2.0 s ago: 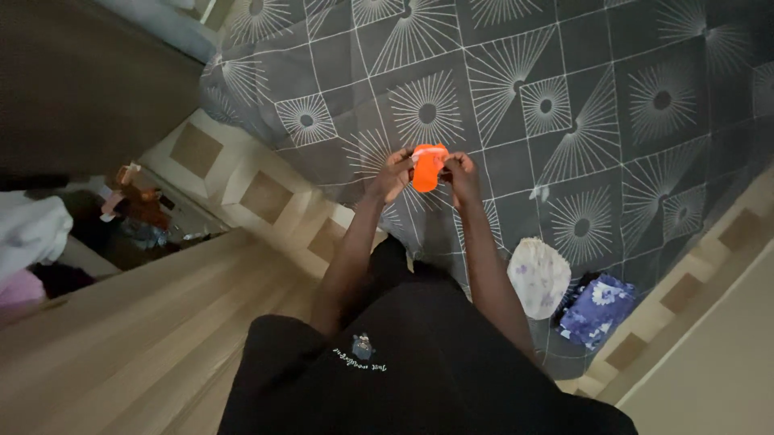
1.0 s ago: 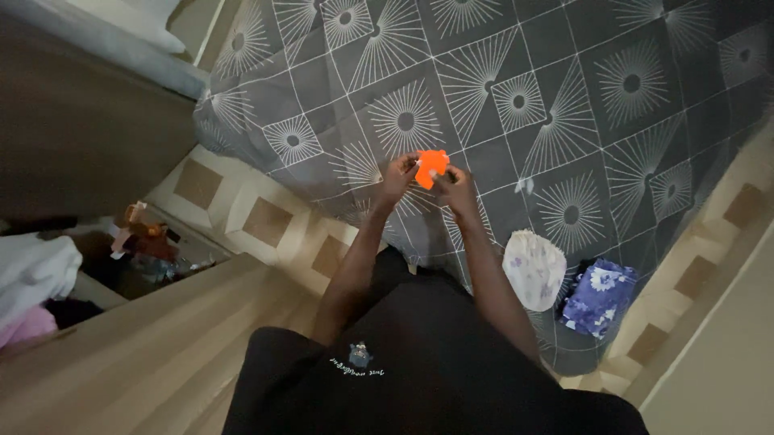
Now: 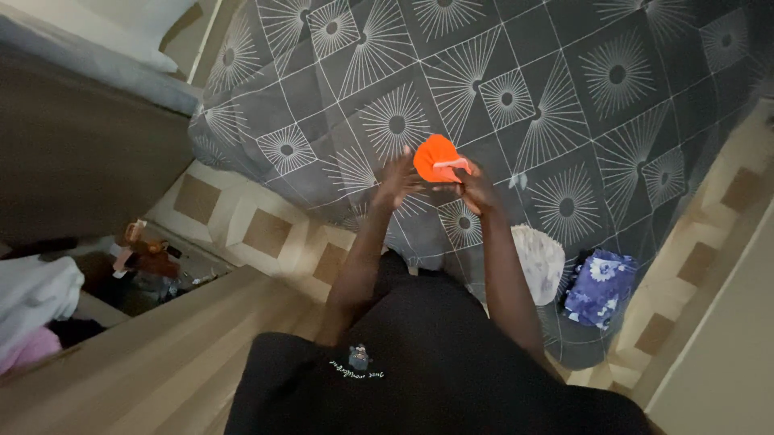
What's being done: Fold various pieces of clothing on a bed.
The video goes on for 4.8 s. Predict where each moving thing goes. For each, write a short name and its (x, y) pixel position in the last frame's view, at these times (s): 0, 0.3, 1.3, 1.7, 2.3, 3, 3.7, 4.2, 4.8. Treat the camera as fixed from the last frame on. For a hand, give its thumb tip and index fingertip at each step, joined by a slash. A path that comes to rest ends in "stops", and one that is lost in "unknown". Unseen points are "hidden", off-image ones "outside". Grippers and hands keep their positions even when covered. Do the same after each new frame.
orange socks: (439, 160) (426, 158) (511, 238) (578, 319) (637, 309) (582, 217) stops
left hand: (410, 154)/(410, 152) (418, 147)/(421, 138) (512, 206)/(517, 211) (601, 289)/(600, 294) (576, 258)/(579, 268) (416, 246)/(421, 239) (323, 262)/(324, 256) (281, 271)/(286, 267) (256, 242)/(264, 240)
right hand: (454, 165)/(443, 161) (456, 176)/(445, 168) (548, 277)/(550, 262) (598, 364)/(606, 357) (634, 341)/(661, 336) (492, 248)/(490, 238) (401, 212)/(394, 213) (368, 214)/(365, 219) (342, 226)/(336, 238)

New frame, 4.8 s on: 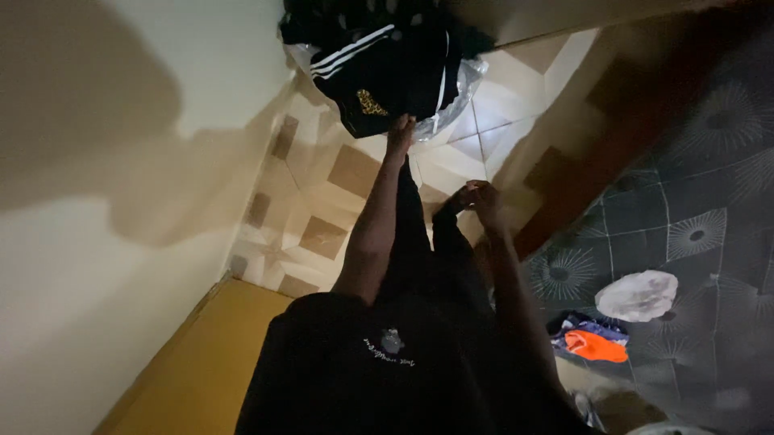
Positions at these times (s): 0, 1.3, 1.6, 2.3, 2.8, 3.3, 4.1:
black track pants with white stripes: (387, 75) (416, 67) (523, 77) (499, 213) (553, 218) (565, 184) (553, 213)
left hand: (419, 112)/(415, 113) (472, 78)/(453, 86) (570, 149)/(549, 149) (512, 294)/(534, 255) (563, 349)/(552, 332) (570, 222)/(578, 208) (609, 241)/(605, 220)
right hand: (490, 186)/(470, 184) (449, 157)/(452, 144) (476, 151)/(485, 122) (627, 271)/(630, 243) (648, 239)/(650, 222) (633, 275)/(647, 262) (545, 244)/(564, 233)

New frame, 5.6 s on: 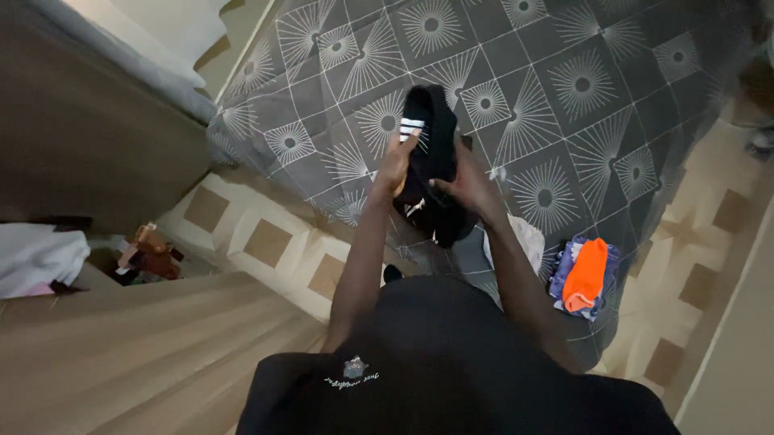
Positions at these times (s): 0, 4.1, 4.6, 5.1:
black track pants with white stripes: (429, 163) (443, 49) (400, 130) (425, 152)
left hand: (415, 133)/(419, 131) (362, 14)/(368, 5) (320, 128)/(323, 138) (318, 155)/(312, 160)

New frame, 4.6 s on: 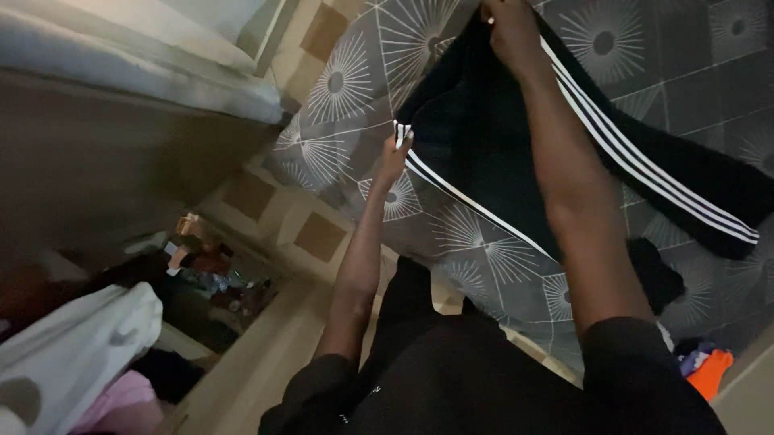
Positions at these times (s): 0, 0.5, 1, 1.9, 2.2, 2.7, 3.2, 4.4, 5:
black track pants with white stripes: (514, 151) (528, 154) (518, 171) (558, 175) (517, 157) (510, 154) (521, 153) (536, 167) (532, 176)
left hand: (411, 133)/(412, 140) (395, 140)/(387, 141) (365, 141)/(359, 146) (539, 250)/(546, 254) (560, 254)/(560, 251) (561, 257)/(560, 252) (554, 257)/(553, 253) (544, 254)/(545, 262) (594, 262)/(602, 245)
right hand: (503, 21)/(483, 8) (424, 115)/(415, 91) (465, 215)/(485, 194) (648, 318)/(668, 318) (650, 294)/(653, 294) (638, 286)/(638, 282) (679, 303)/(677, 310) (635, 341)/(646, 346) (629, 343)/(639, 353)

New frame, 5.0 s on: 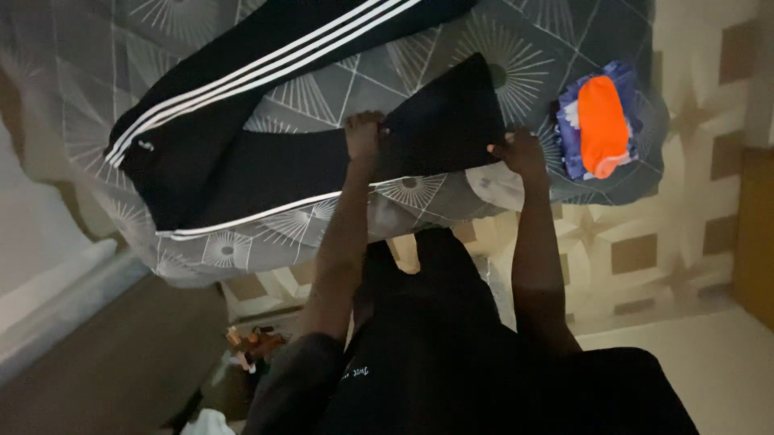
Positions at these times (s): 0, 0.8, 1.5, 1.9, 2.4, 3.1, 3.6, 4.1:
black track pants with white stripes: (260, 133) (259, 123) (266, 128) (282, 142) (268, 145) (273, 144) (254, 144) hidden
left hand: (386, 125)/(374, 108) (357, 139)/(349, 112) (293, 136)/(286, 121) (257, 111)/(249, 94) (236, 92)/(232, 87) (259, 105)/(257, 98) (190, 48)/(182, 34) (286, 80)/(246, 50)
right hand: (488, 146)/(509, 141) (480, 77)/(505, 84) outside outside/(501, 11) outside outside outside unknown

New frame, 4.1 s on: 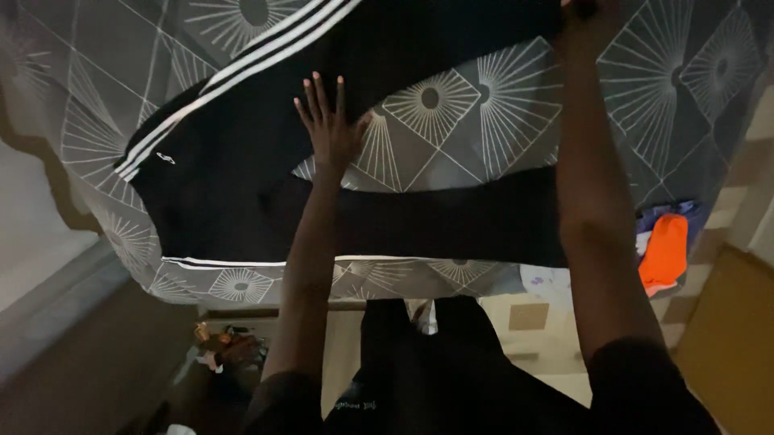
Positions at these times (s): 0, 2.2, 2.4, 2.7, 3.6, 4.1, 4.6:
black track pants with white stripes: hidden (370, 133) (381, 148) (398, 158) (390, 172) (406, 178) (406, 178)
left hand: (368, 115)/(339, 78) (149, 192)/(146, 174) (155, 198)/(141, 175) (180, 203)/(169, 183) (274, 203)/(245, 194) (409, 191)/(410, 180) (358, 148)/(336, 114)

